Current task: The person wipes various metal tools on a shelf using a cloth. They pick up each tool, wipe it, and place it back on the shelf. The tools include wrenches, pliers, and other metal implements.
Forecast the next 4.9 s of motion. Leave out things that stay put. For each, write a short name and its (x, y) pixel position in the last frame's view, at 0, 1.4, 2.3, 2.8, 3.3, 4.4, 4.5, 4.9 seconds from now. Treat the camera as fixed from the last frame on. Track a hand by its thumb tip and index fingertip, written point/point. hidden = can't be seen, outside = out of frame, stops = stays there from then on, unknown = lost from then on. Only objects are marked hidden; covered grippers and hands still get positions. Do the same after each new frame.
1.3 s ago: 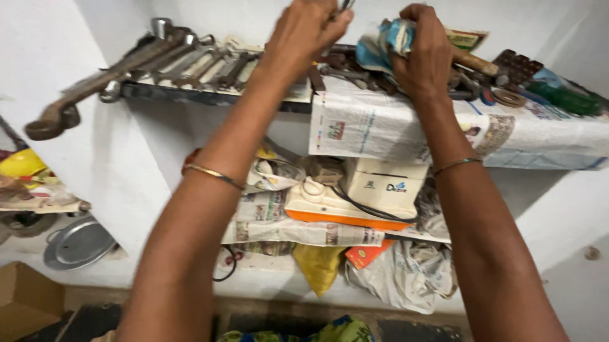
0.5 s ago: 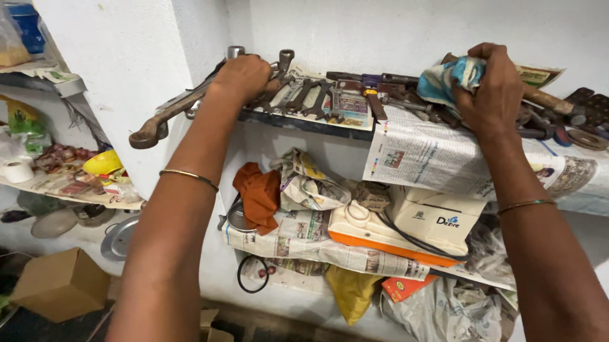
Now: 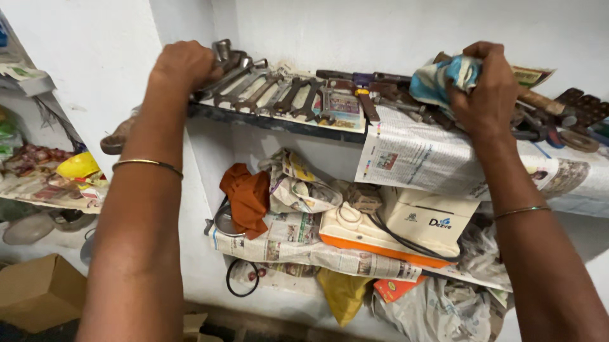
blue and white cloth: (443, 80) (455, 76) (499, 66) (588, 76) (595, 111) (590, 114) stops
bent rusty metal bracket: (367, 105) (367, 105) (367, 105) (367, 105) (367, 105) (367, 105) (375, 108) (376, 64)
left hand: (216, 67)/(198, 69) (428, 63)/(416, 66) (381, 82)/(370, 64) (380, 87)/(368, 66) (379, 81)/(356, 68) (394, 93)/(374, 92) (389, 93)/(373, 90) (382, 75)/(377, 69)
right hand: (455, 78)/(473, 58) (458, 76)/(477, 58) (524, 64)/(532, 37) (582, 75)/(592, 55) (550, 108)/(571, 89) (546, 110)/(567, 91) stops

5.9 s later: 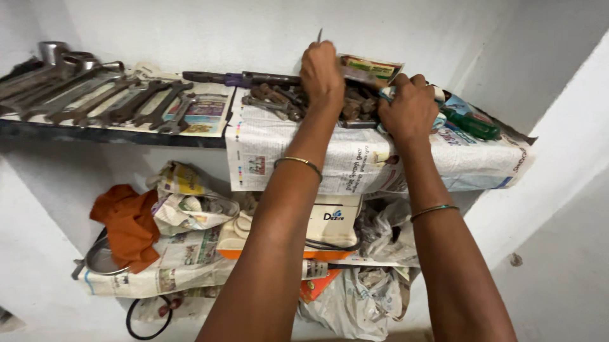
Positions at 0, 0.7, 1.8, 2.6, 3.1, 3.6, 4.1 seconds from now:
blue and white cloth: (414, 103) (416, 103) (414, 105) (379, 86) (355, 82) (352, 80) (354, 85)
bent rusty metal bracket: (346, 70) (364, 77) (343, 79) hidden hidden hidden hidden
dark tubular box spanner: (284, 80) (284, 80) (284, 80) (284, 80) (284, 80) (255, 80) (266, 70)
left hand: (326, 58)/(326, 57) (341, 65)/(347, 57) (234, 93)/(237, 86) (234, 92)/(238, 84) (230, 97)/(234, 84) stops
right hand: (385, 101)/(395, 84) (387, 99)/(396, 81) (386, 101)/(395, 85) (317, 63)/(304, 45) (283, 91)/(272, 75) (268, 89)/(269, 74) (283, 78)/(285, 65)

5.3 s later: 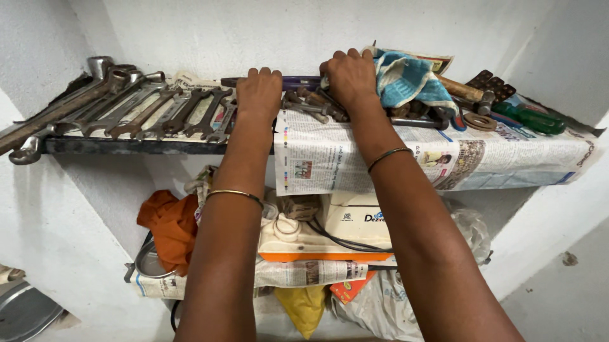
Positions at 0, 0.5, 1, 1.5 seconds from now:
purple-handled pliers: (287, 82) (287, 82) (287, 79) (280, 59)
left hand: (269, 94)/(274, 83) (269, 95)/(273, 84) (269, 94)/(273, 81) (261, 79)/(263, 57)
right hand: (335, 72)/(325, 76) (333, 72)/(323, 77) (335, 73)/(327, 73) (324, 47)/(312, 43)

